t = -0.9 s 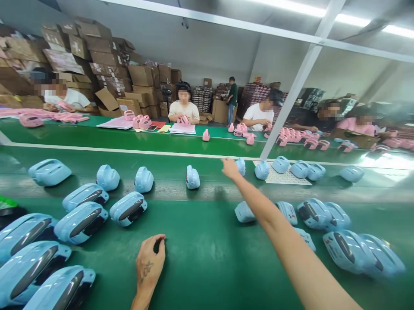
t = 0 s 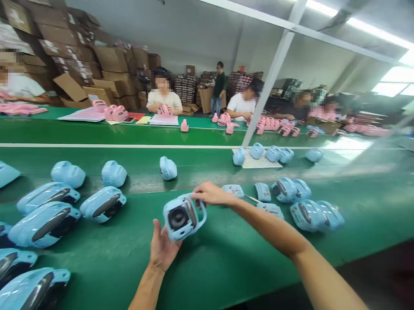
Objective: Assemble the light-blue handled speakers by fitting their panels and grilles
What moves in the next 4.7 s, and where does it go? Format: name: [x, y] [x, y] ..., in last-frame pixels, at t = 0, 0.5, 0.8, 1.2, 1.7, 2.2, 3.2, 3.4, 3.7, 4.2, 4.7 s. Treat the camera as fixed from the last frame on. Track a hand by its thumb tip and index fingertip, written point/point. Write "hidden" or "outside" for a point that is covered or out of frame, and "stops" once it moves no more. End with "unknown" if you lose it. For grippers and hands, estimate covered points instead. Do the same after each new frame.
light-blue handled speaker body: [183, 216] [165, 242] [167, 242] [170, 240] [163, 255] [161, 266] [163, 248] [167, 237] [173, 233] [167, 237] [163, 237]
light-blue Mickey-printed grille panel: [234, 190] [230, 192] [231, 192] [208, 224] [170, 252] [168, 265] [162, 254] [175, 246] [172, 244] [166, 251] [161, 252]
left hand: [156, 218]/[174, 211] [149, 237]/[164, 224] [148, 237]/[162, 225] [161, 237]/[162, 229] [165, 248]/[160, 233] [159, 258]/[162, 237] [160, 245]/[160, 233] [169, 250]/[155, 226] [160, 228]/[166, 224] [160, 226]/[163, 231] [157, 228]/[163, 224]
right hand: [190, 196]/[194, 205] [239, 202]/[231, 186] [238, 202]/[233, 186] [206, 225]/[204, 211] [166, 280]/[169, 227] [173, 303]/[160, 246] [177, 265]/[174, 225] [183, 240]/[178, 229] [175, 251]/[184, 221] [175, 218]/[177, 227] [179, 215]/[177, 225]

